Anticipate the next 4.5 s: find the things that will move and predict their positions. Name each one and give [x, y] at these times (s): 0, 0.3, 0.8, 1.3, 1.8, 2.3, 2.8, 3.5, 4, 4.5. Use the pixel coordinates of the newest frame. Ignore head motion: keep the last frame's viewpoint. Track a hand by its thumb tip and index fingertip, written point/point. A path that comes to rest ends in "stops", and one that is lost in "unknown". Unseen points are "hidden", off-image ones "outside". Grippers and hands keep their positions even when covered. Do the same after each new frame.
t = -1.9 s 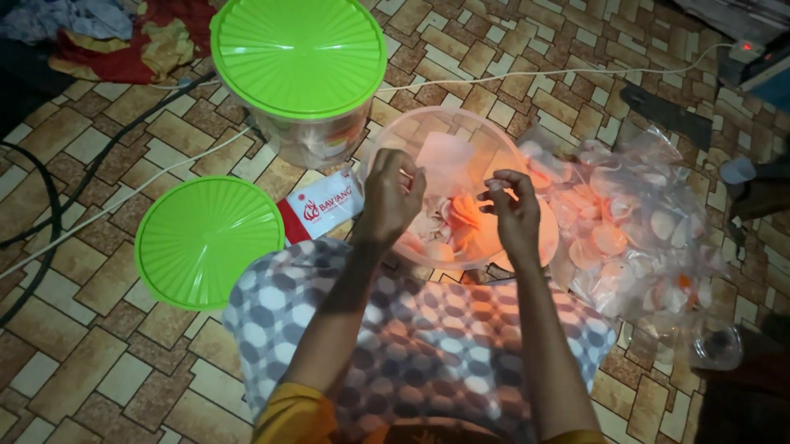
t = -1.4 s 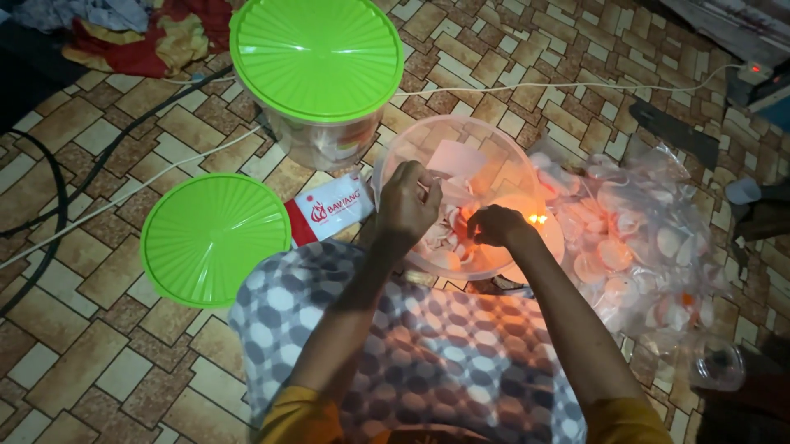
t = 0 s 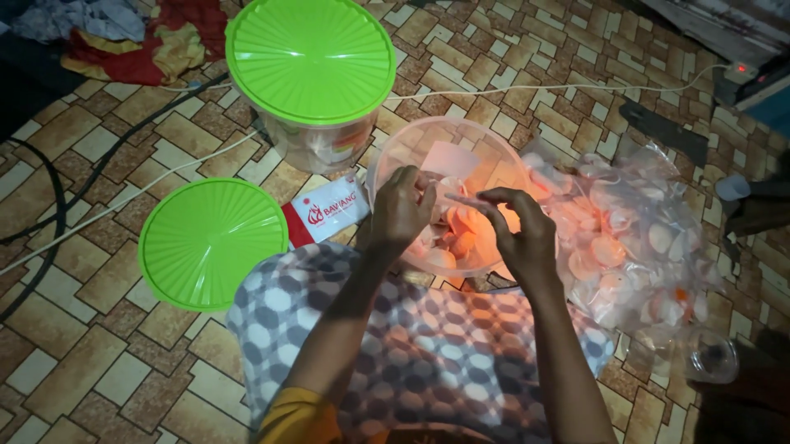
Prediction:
small clear plastic bag: [439, 197] [441, 194] [445, 195] [442, 198] [441, 198] [441, 201] [445, 201] [446, 209] [449, 212] [456, 220]
round pink-edged cracker: hidden hidden hidden hidden hidden [479, 204] [464, 213] hidden hidden hidden
left hand: [433, 187]/[423, 189] [438, 190]/[428, 191] [436, 190]/[434, 185] [435, 185]/[428, 190] [435, 185]/[426, 191] [432, 185]/[421, 193] [430, 186]/[421, 195] [432, 191]/[423, 199] [437, 204]/[444, 181] [432, 211]/[453, 217]
right hand: [481, 205]/[485, 197] [468, 202]/[470, 192] [486, 189]/[491, 179] [457, 219]/[452, 205] [454, 227]/[456, 211] [505, 221]/[506, 202] [475, 240]/[478, 216] [451, 243]/[452, 217] [469, 225]/[469, 219] [474, 222]/[472, 220]

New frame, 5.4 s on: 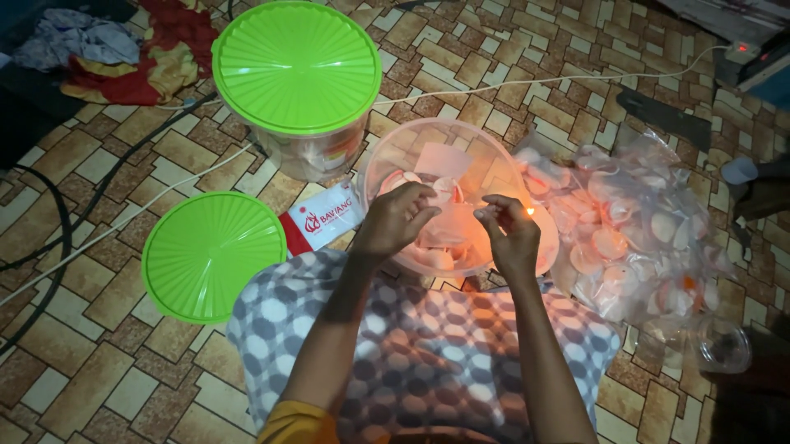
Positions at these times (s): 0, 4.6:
right hand: [476, 214]/[486, 199] outside

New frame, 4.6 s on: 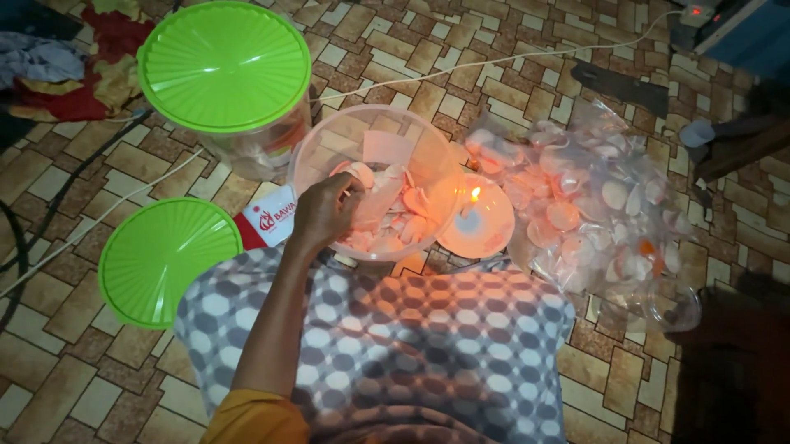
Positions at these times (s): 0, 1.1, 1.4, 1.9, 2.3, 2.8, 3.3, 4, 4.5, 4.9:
left hand: [357, 200]/[360, 193] [343, 194]/[348, 179] [347, 199]/[352, 188] [347, 196]/[349, 189] [346, 192]/[348, 185] [343, 195]/[348, 187] [339, 196]/[347, 190] [342, 194]/[342, 174] [344, 192]/[348, 188] [351, 191]/[354, 185]
right hand: [735, 427]/[756, 398] [392, 200]/[394, 189] [396, 192]/[398, 187] [399, 190]/[398, 184] [404, 188]/[402, 181] [410, 186]/[408, 178] [412, 189]/[408, 184] [403, 190]/[414, 166] [409, 189]/[430, 160] [410, 184]/[429, 161]

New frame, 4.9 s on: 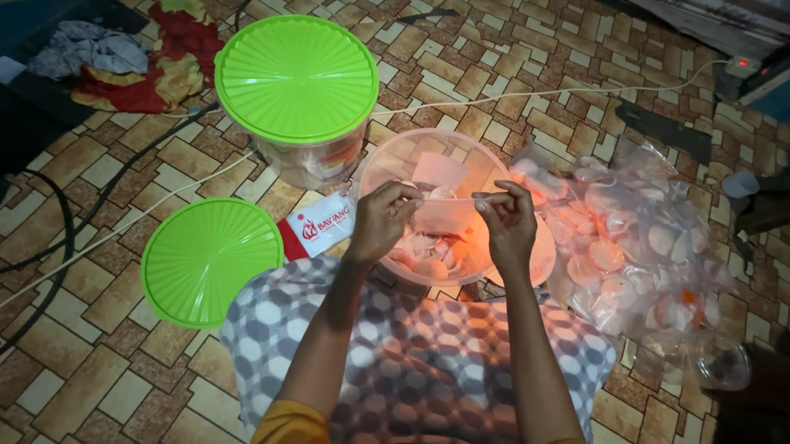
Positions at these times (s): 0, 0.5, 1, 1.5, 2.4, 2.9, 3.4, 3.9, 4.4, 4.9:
small clear plastic bag: [444, 216] [570, 309] [562, 282] [551, 251] [547, 247] [547, 246] [548, 246] [549, 244] [546, 239] [539, 244]
left hand: [424, 204]/[427, 198] [534, 285]/[534, 279] [533, 257]/[532, 256] [528, 234]/[523, 240] [515, 233]/[516, 239] [514, 238]/[514, 240] [510, 238]/[512, 237] [518, 235]/[516, 238] [516, 228]/[516, 229] [497, 240]/[504, 235]
right hand: [477, 203]/[498, 182] [624, 292]/[680, 274] [593, 265]/[625, 250] [584, 232]/[609, 220] [582, 226]/[606, 213] [585, 223]/[608, 211] [583, 223]/[610, 211] [582, 223]/[609, 210] [575, 219]/[602, 207] [569, 219]/[597, 207]

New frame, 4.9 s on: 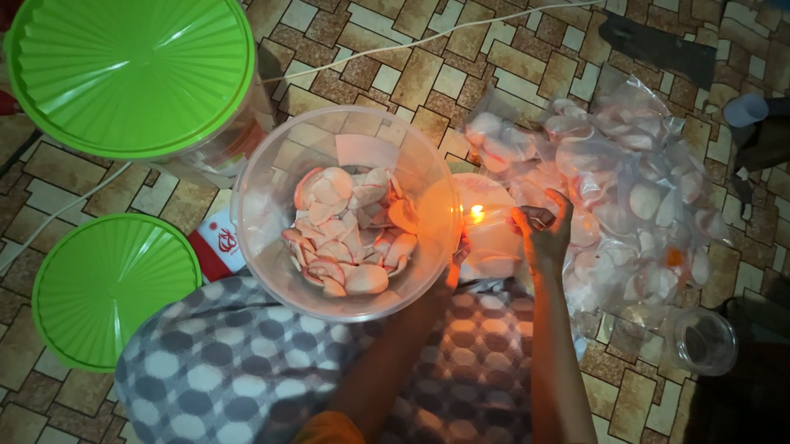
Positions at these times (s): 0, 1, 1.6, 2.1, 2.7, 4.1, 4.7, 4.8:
small clear plastic bag: [489, 237] [479, 239] [475, 240] [473, 242] [506, 316] [336, 270] [341, 275] [342, 275]
left hand: [444, 232]/[453, 224] [373, 252]/[387, 236] [406, 257]/[418, 240] [402, 268]/[417, 251] [473, 311]/[469, 312] [341, 251]/[338, 245] stops
right hand: [517, 209]/[551, 191] [491, 208]/[528, 188] [487, 216]/[525, 191] [483, 220]/[524, 192] [547, 296]/[602, 251] [348, 249]/[344, 230] [354, 246]/[353, 242] [353, 247]/[352, 242]

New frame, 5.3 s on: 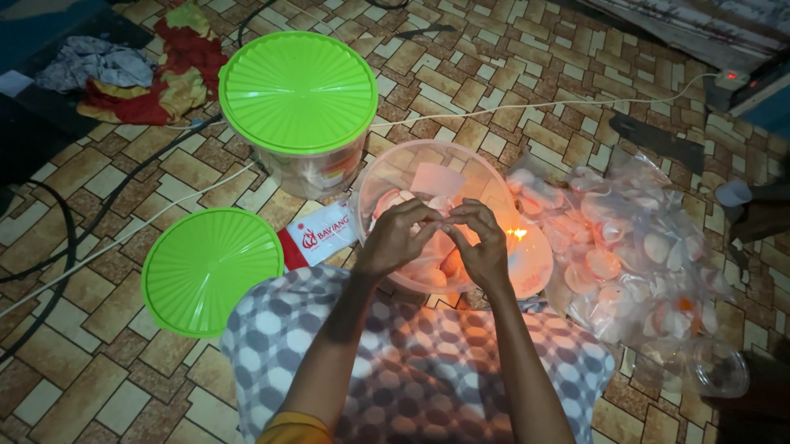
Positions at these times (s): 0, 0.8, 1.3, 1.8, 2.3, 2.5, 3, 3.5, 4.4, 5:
small clear plastic bag: [439, 243] [427, 224] [435, 227] [432, 230] [424, 214] [425, 213] [433, 243] [420, 220] [429, 240] [419, 215]
left hand: [437, 227]/[440, 221] [406, 198]/[411, 197] [427, 222]/[430, 219] [422, 211]/[425, 209] [400, 194]/[401, 193] [399, 196]/[404, 195] [427, 228]/[431, 223] [399, 198]/[404, 194] [420, 219]/[424, 213] [393, 198]/[396, 191]

